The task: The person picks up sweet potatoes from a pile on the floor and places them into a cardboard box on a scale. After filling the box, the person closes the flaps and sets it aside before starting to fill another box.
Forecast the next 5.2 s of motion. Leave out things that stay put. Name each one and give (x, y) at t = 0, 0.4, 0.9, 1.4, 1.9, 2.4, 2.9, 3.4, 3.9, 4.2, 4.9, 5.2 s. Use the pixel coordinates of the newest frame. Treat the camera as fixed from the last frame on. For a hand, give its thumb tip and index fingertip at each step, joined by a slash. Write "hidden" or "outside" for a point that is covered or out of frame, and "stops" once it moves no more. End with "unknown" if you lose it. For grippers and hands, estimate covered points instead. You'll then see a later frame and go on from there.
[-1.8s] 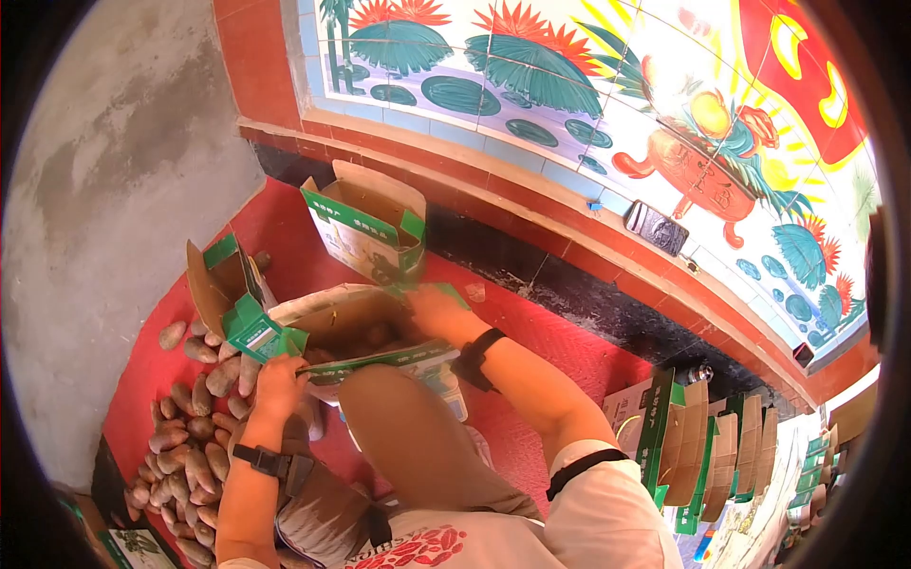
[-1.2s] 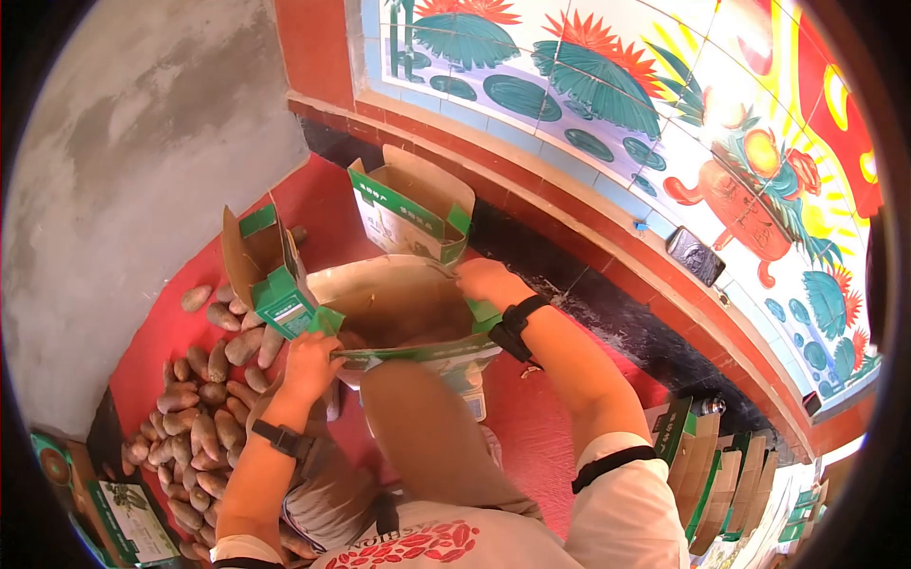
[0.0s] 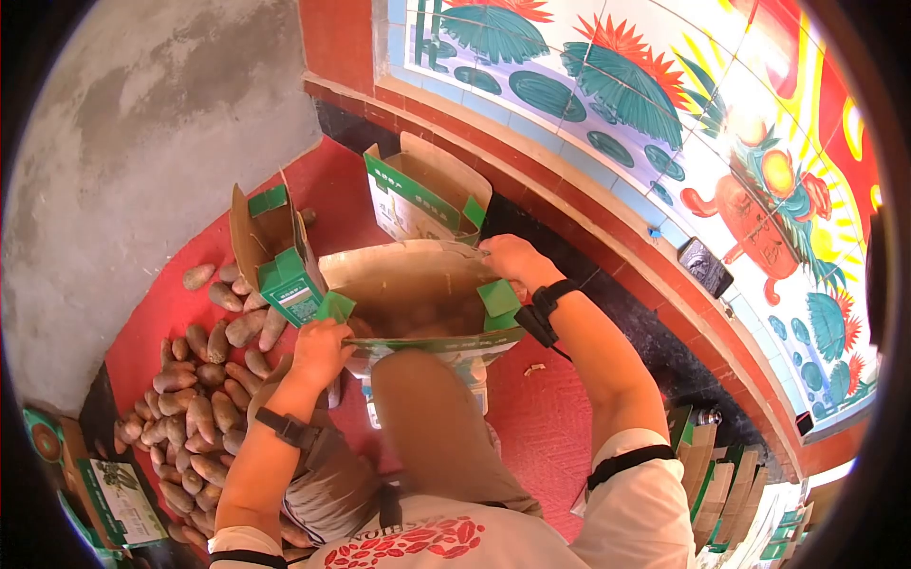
green and white cardboard box filled with sweet potatoes: (417, 310) (415, 308) (411, 317) (405, 310) (409, 322) (532, 355) (573, 456) (583, 460) stops
green and white cardboard box with yellow handles: (683, 441) (683, 441) (683, 441) (683, 441) (683, 441) (683, 441) (683, 441) (683, 441) (693, 472) (686, 468) (723, 430) (708, 379)
left hand: (351, 349)/(348, 340) (355, 350)/(352, 340) (374, 353)/(370, 345) (383, 352)/(380, 344) (394, 356)/(385, 355) (522, 359)/(516, 362) (582, 405)/(587, 405) (413, 336)/(413, 321) (382, 352)/(380, 338) (386, 356)/(382, 342) (385, 364)/(382, 350) (374, 369)/(368, 354)
right hand: (484, 262)/(485, 256) (456, 255)/(456, 249) (455, 261)/(454, 259) (453, 258)/(452, 255) (474, 290)/(472, 288) (616, 379)/(618, 377) (629, 480)/(627, 482) (693, 471)/(705, 467) (686, 487)/(688, 489) (685, 480)/(684, 480) (759, 419)/(761, 410) (773, 360)/(772, 347)

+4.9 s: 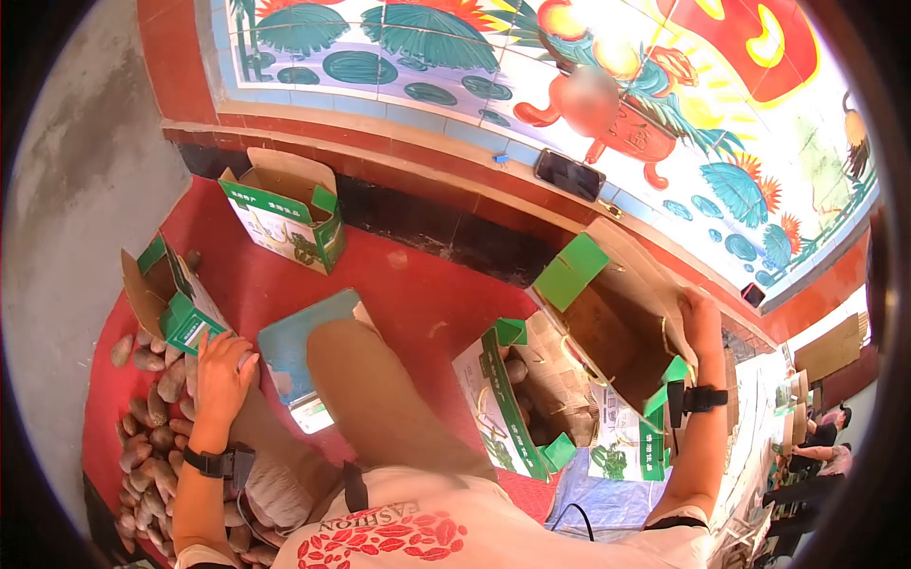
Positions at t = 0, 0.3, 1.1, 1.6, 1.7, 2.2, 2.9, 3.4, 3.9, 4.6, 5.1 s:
green and white cardboard box filled with sweet potatoes: (524, 398) (524, 398) (524, 398) (524, 398) (524, 398) (524, 398) (524, 398) (539, 387) (539, 392) (582, 465) (588, 481)
green and white cardboard box with yellow handles: (615, 324) (572, 267) (304, 292) (286, 300) stops
left hand: (252, 360)/(246, 348) (245, 368)/(235, 356) (221, 388)/(199, 350) (225, 383)/(209, 346) (227, 381)/(212, 344) (234, 373)/(221, 336) (239, 372)/(228, 336) stops
right hand: (681, 303)/(681, 294) (659, 235)/(654, 221) (300, 236)/(298, 230) (287, 258)/(276, 240) (311, 256)/(301, 236) (518, 299)/(516, 295) (430, 331)/(432, 326) (461, 343)/(469, 338) (469, 352)/(477, 339) (537, 449)/(535, 426) (533, 472)/(536, 449)

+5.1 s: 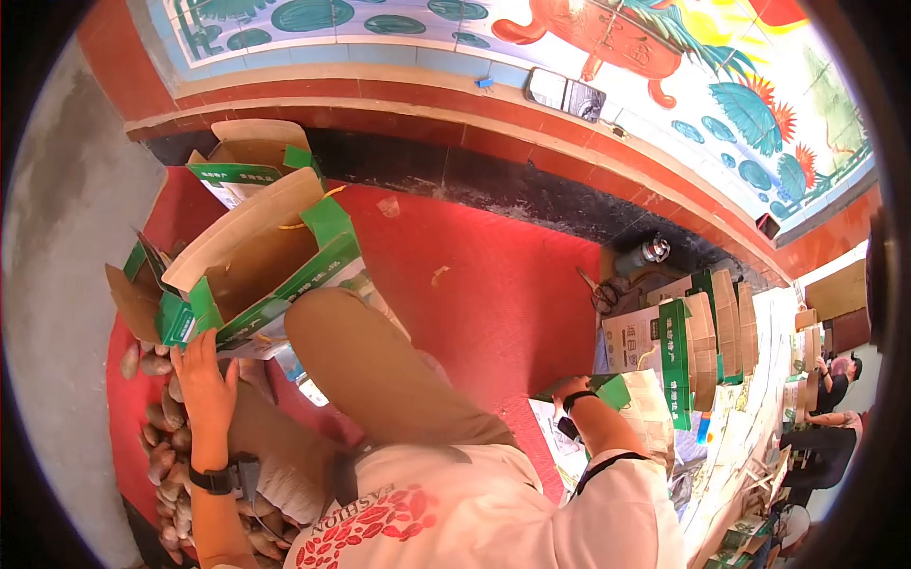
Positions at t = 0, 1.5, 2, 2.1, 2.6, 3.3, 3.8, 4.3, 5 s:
green and white cardboard box filled with sweet potatoes: (612, 427) (631, 424) (596, 419) (596, 419) (596, 419) hidden hidden hidden hidden
green and white cardboard box with yellow handles: (270, 270) (270, 270) (270, 270) (270, 270) (277, 268) (281, 259) (291, 284) (293, 290) (295, 276)
left hand: (229, 365)/(209, 331) (226, 358)/(208, 326) (233, 356)/(215, 322) (236, 357)/(216, 323) (232, 362)/(209, 329) (228, 369)/(206, 338) (227, 383)/(198, 352) (227, 386)/(200, 356) (232, 384)/(214, 369)
right hand: (555, 419)/(556, 394) (587, 386)/(598, 380) (549, 349)/(552, 341) (521, 312)/(523, 297) (310, 264)/(292, 243) (289, 301)/(284, 290) (297, 322)/(298, 317) (298, 315)/(300, 311) (304, 317)/(302, 311)

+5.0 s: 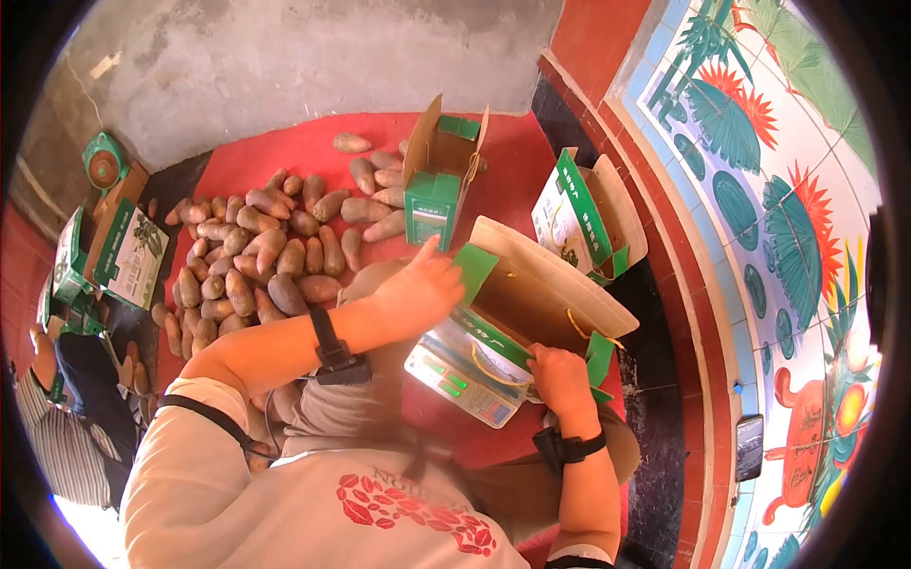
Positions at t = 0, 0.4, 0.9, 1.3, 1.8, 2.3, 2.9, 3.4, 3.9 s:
left hand: (440, 313)/(448, 291) (449, 315)/(455, 293) (450, 317)/(458, 293) (447, 315)/(455, 292) (449, 318)/(457, 294) (452, 319)/(460, 294) (410, 274)/(420, 251) (287, 358)/(286, 341) (279, 378)/(265, 362)
right hand: (530, 363)/(535, 358) (529, 363)/(532, 356) (525, 361)/(526, 351) (526, 360)/(526, 351) (528, 361)/(524, 353) (530, 361)/(524, 353) (528, 358)/(525, 348) (529, 355)/(529, 344) (532, 348)/(530, 334)

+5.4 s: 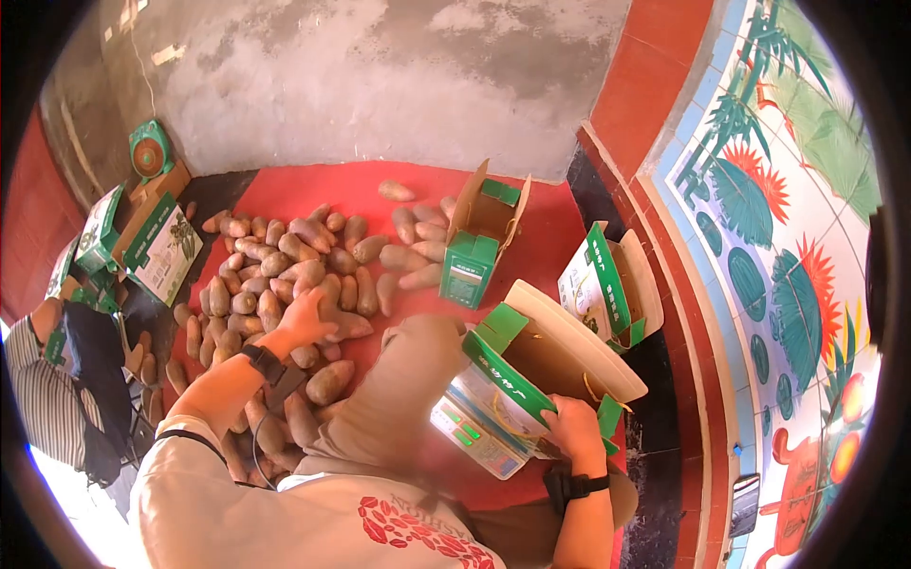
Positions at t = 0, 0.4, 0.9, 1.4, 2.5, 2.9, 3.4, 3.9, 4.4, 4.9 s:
green and white cardboard box with yellow handles: (541, 373) (548, 372) (563, 367) (559, 367) (539, 359) (538, 360) (540, 360) (540, 360) (545, 368) (557, 375)
sweet potato: (342, 323) (478, 301) (527, 354) hidden hidden hidden hidden hidden hidden hidden
sweet potato: hidden hidden hidden hidden (304, 425) (304, 425) (302, 423) (302, 413) (309, 365) (465, 270)
left hand: (333, 330)/(325, 298) (470, 315)/(471, 272) (525, 372)/(529, 343) (527, 371)/(519, 360) (297, 407)/(298, 398) (289, 411)/(280, 386) (285, 416)/(272, 373) (291, 413)/(290, 397) (314, 356)/(306, 330) (463, 284)/(468, 241)
right hand: (544, 414)/(547, 404) (543, 413)/(548, 407) (541, 413)/(544, 403) (543, 408)/(544, 400) (548, 403)/(552, 392) (550, 400)/(553, 387) (550, 398)/(553, 386) (549, 399)/(552, 388) (546, 404)/(552, 395) (544, 408)/(547, 404)

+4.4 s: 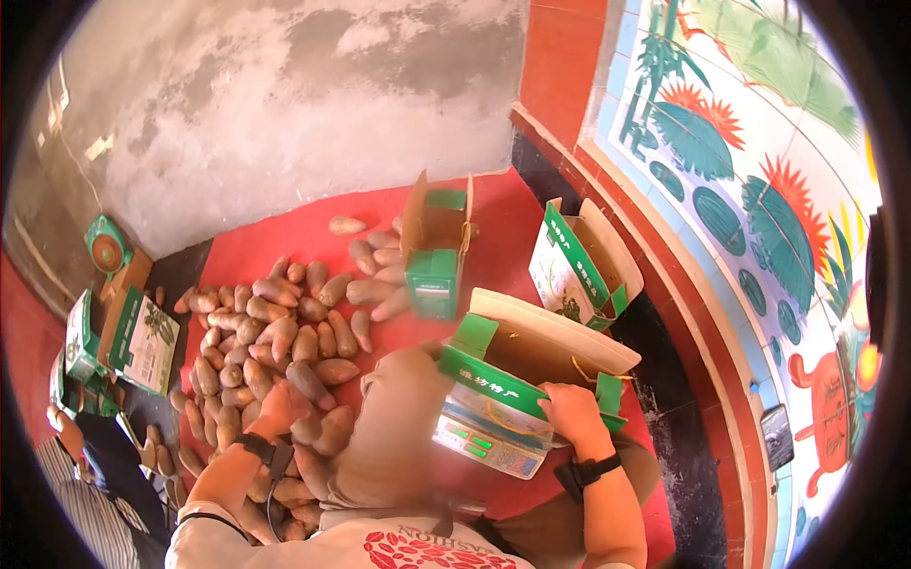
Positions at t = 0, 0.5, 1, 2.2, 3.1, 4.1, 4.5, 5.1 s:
green and white cardboard box with yellow handles: (530, 370) (543, 374) (553, 375) (526, 374) (518, 371) stops
sweet potato: (305, 422) (413, 302) (515, 364) hidden hidden hidden hidden hidden
left hand: (306, 413)/(291, 391) (413, 318)/(406, 274) (519, 380)/(528, 349) (326, 390)/(327, 377) (313, 478)/(309, 458) (335, 493)/(339, 489) (337, 479)/(342, 470) (323, 458)/(318, 426)

